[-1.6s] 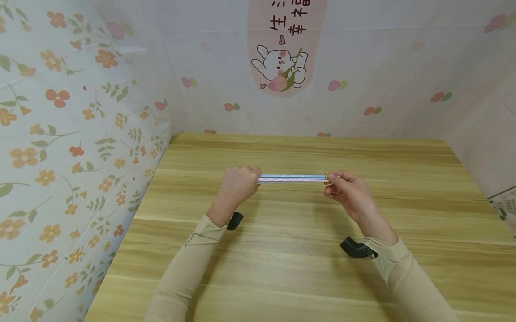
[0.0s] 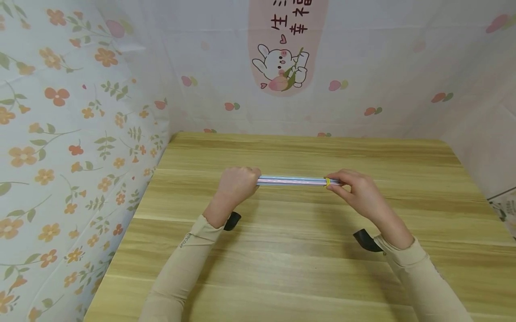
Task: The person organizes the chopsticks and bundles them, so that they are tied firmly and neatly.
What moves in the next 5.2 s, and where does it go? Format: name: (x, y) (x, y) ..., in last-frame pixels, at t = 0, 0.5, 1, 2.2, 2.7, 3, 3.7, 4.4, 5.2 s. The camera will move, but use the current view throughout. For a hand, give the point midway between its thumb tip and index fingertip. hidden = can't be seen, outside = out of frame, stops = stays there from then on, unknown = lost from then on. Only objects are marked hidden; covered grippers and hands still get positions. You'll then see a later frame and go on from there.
yellow rubber band: (327, 182) (327, 182) (325, 184) (323, 183) (324, 184) (323, 182) (319, 181) (316, 183) (314, 183)
right hand: (331, 185) (329, 184) (320, 186) (328, 189) (325, 189) (322, 186) (314, 184) (309, 181) (321, 187)

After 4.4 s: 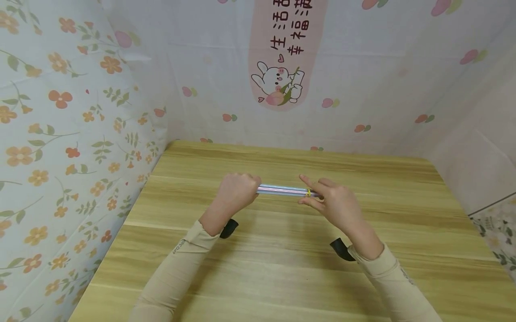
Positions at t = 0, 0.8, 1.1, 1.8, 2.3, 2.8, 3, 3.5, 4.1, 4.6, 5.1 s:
right hand: (302, 191) (314, 198) (311, 200) (300, 197) (299, 195) (311, 199) (310, 200) (305, 199) (296, 193) (293, 192) (305, 199)

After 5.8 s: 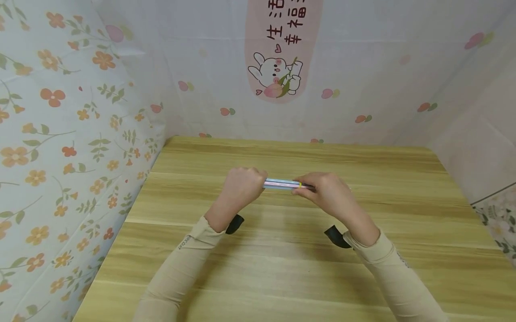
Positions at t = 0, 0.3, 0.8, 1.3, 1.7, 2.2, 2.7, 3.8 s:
right hand: (295, 190) (290, 188) (295, 188) (303, 190) (300, 190) (290, 186) (285, 184) (292, 190)

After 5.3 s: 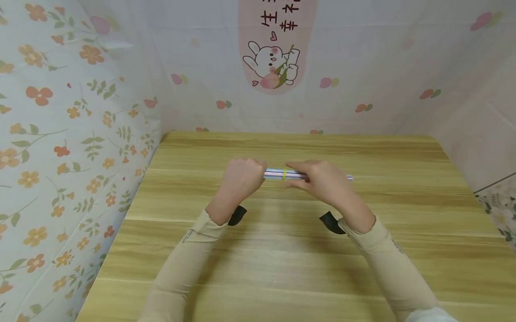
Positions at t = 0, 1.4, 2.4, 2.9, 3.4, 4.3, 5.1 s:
bundle of pastel chopsticks: (289, 174) (285, 174) (288, 174) (285, 175) (285, 177) (283, 185) (282, 190)
yellow rubber band: (285, 174) (282, 173) (288, 174) (285, 175) (284, 177) (282, 185) (282, 190)
left hand: (262, 173) (259, 176) (258, 174) (255, 175) (254, 177) (254, 185) (255, 191)
right hand: (288, 175) (307, 182) (316, 182) (319, 181) (319, 183) (316, 190) (315, 195)

